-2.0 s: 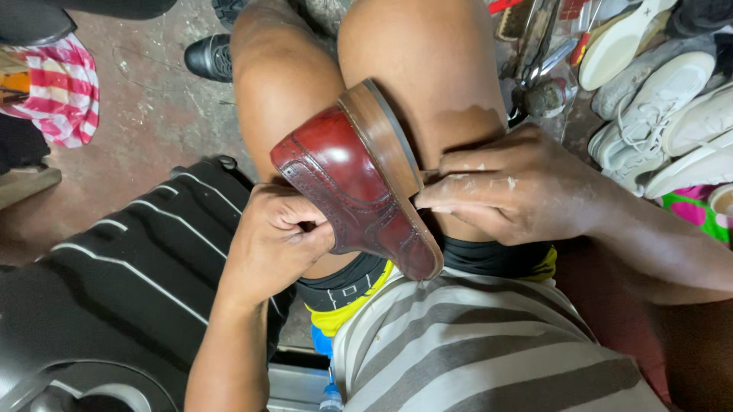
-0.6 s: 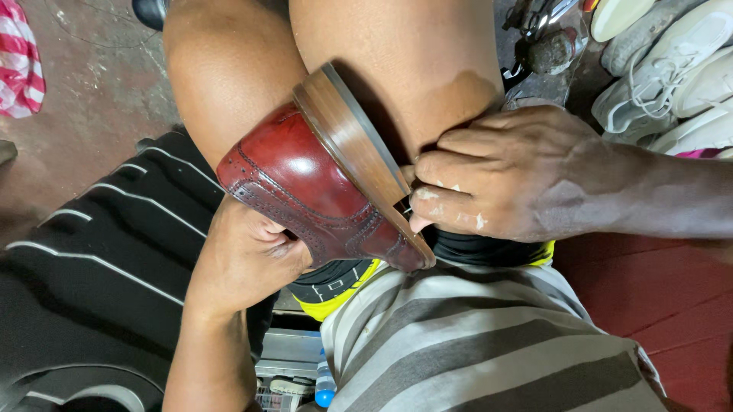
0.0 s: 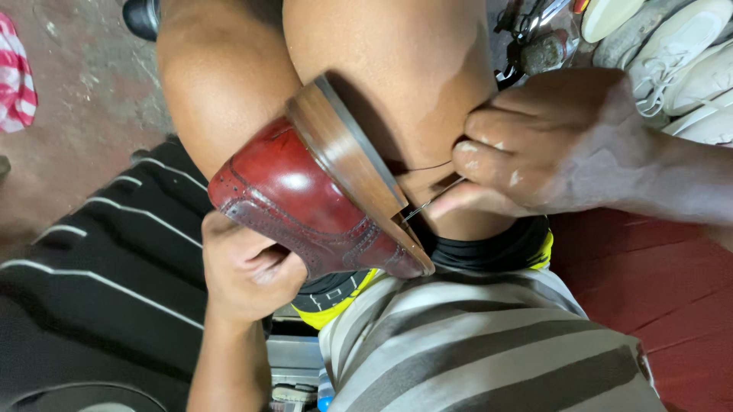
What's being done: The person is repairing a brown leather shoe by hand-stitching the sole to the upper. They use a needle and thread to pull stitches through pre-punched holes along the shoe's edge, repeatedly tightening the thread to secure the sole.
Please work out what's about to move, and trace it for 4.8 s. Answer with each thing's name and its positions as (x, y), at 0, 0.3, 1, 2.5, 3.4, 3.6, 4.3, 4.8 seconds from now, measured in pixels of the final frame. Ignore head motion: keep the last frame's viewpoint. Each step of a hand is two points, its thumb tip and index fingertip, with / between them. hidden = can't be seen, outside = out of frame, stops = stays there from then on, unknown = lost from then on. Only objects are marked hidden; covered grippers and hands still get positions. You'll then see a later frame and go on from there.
red-brown leather brogue shoe: (321, 187) (336, 197) (336, 197) (336, 197) (336, 197) (336, 197) (319, 199) (312, 208)
stitching awl with wooden handle: (449, 187) (501, 181) (513, 214) (431, 242) (573, 206) (496, 227) (464, 210) (455, 216)
black stitching thread: (419, 172) (435, 189) (435, 177) (425, 245) (472, 218) (445, 184) (432, 182) (429, 181)
left hand: (312, 227)/(315, 211) (284, 263)/(258, 269) (404, 267)/(390, 265) (481, 270)/(444, 203) (294, 269)/(265, 247) (277, 255)/(259, 262) (327, 286)/(279, 246) (152, 281)/(153, 309)
right hand: (460, 204)/(478, 152) (483, 205)/(546, 161) (453, 262)/(450, 207) (441, 236)/(439, 215) (559, 216)/(536, 146) (445, 269)/(457, 167) (406, 245)/(424, 161) (395, 257)/(405, 169)

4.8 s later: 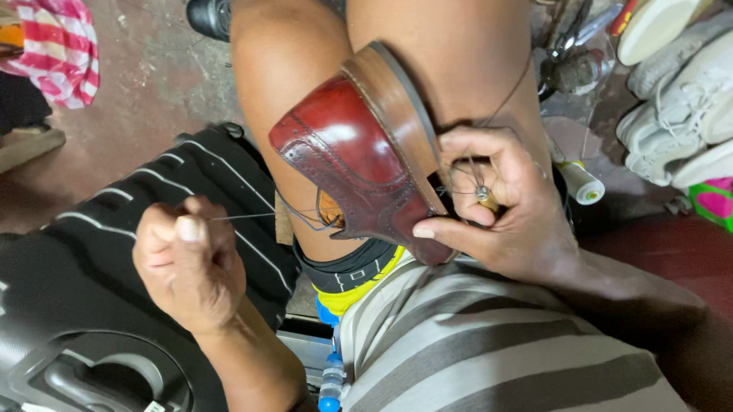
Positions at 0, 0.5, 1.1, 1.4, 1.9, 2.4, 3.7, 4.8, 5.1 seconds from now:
red-brown leather brogue shoe: (362, 160) (370, 154) (377, 153) (379, 154) (357, 149) (363, 158) (365, 158) (378, 141) (389, 120)
stitching awl with wooden handle: (484, 196) (480, 192) (487, 193) (486, 193) (512, 204) (476, 195) (557, 107) (506, 48) (538, 7)
black stitching thread: (464, 160) (469, 163) (479, 161) (468, 171) (471, 159) (530, 112) (476, 163) (458, 21) outside
left hand: (201, 219)/(193, 250) (283, 172)/(270, 189) (333, 202)/(309, 216) (338, 199)/(295, 220) (332, 201)/(297, 224) (330, 209)/(342, 188) (331, 208)/(302, 223) (394, 182)/(335, 228) (404, 184)/(344, 225)
right hand: (421, 232)/(443, 146) (423, 231)/(441, 141) (432, 229)/(445, 136) (433, 222)/(444, 134) (469, 248)/(472, 124) (480, 213)/(480, 191) (536, 115)/(532, 160) (468, 72)/(480, 103) (495, 39)/(506, 80)

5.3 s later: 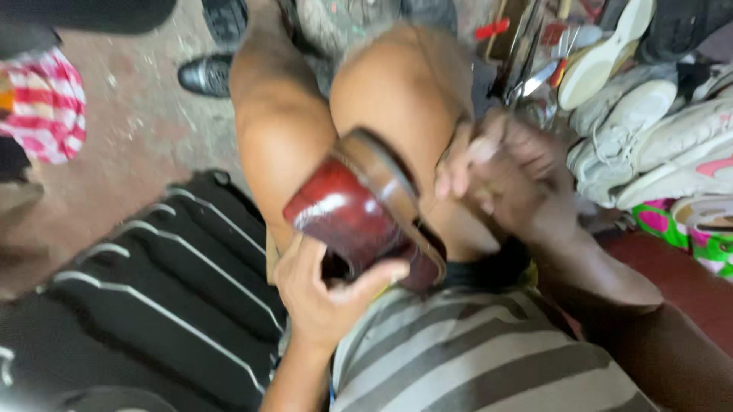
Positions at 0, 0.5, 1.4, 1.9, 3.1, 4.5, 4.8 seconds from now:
red-brown leather brogue shoe: (361, 214) (331, 239) (356, 260) (345, 232) (355, 215) (402, 204) (399, 207)
stitching awl with wooden handle: (483, 172) (587, 166) (343, 319) (391, 280) hidden hidden hidden
black stitching thread: (441, 132) (480, 186) (455, 215) (455, 215) (455, 215) (300, 275) (280, 314)
left hand: (394, 243)/(355, 237) (306, 291)/(320, 255) (289, 276)/(313, 212) (335, 282)/(344, 237) (401, 287)/(380, 259) (306, 269)/(292, 259) (242, 297)/(271, 295)
right hand: (484, 144)/(483, 166) (596, 144)/(560, 145) (392, 318)/(353, 313) (459, 289)/(412, 268) (424, 256)/(421, 252) (469, 223)/(461, 221) (462, 229)/(452, 222)

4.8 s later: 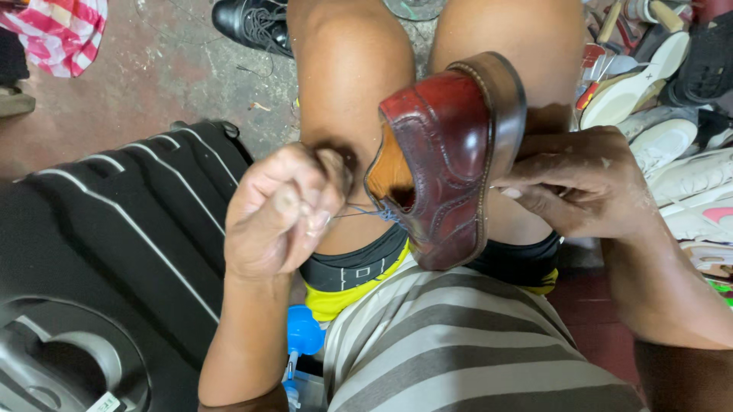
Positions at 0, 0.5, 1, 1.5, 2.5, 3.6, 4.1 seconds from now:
red-brown leather brogue shoe: (447, 157) (425, 157) (412, 160) (402, 159) (396, 160) (403, 147) (391, 156)
stitching awl with wooden handle: hidden hidden hidden (458, 195) (462, 194) (470, 186) (523, 169)
black stitching thread: (349, 206) (521, 148) (517, 140) (505, 141) (493, 142) (501, 135) (496, 148)
left hand: (293, 194)/(318, 205) (394, 192)/(396, 185) (407, 203)/(409, 192) (405, 211)/(411, 186) (392, 209)/(400, 188) (398, 205)/(397, 174) (381, 196)/(374, 179)
right hand: (506, 191)/(502, 178) (499, 196)/(489, 186) (487, 204)/(472, 190) (485, 206)/(469, 185) (474, 213)/(485, 180) (467, 180)/(490, 158) (505, 187)/(573, 154)

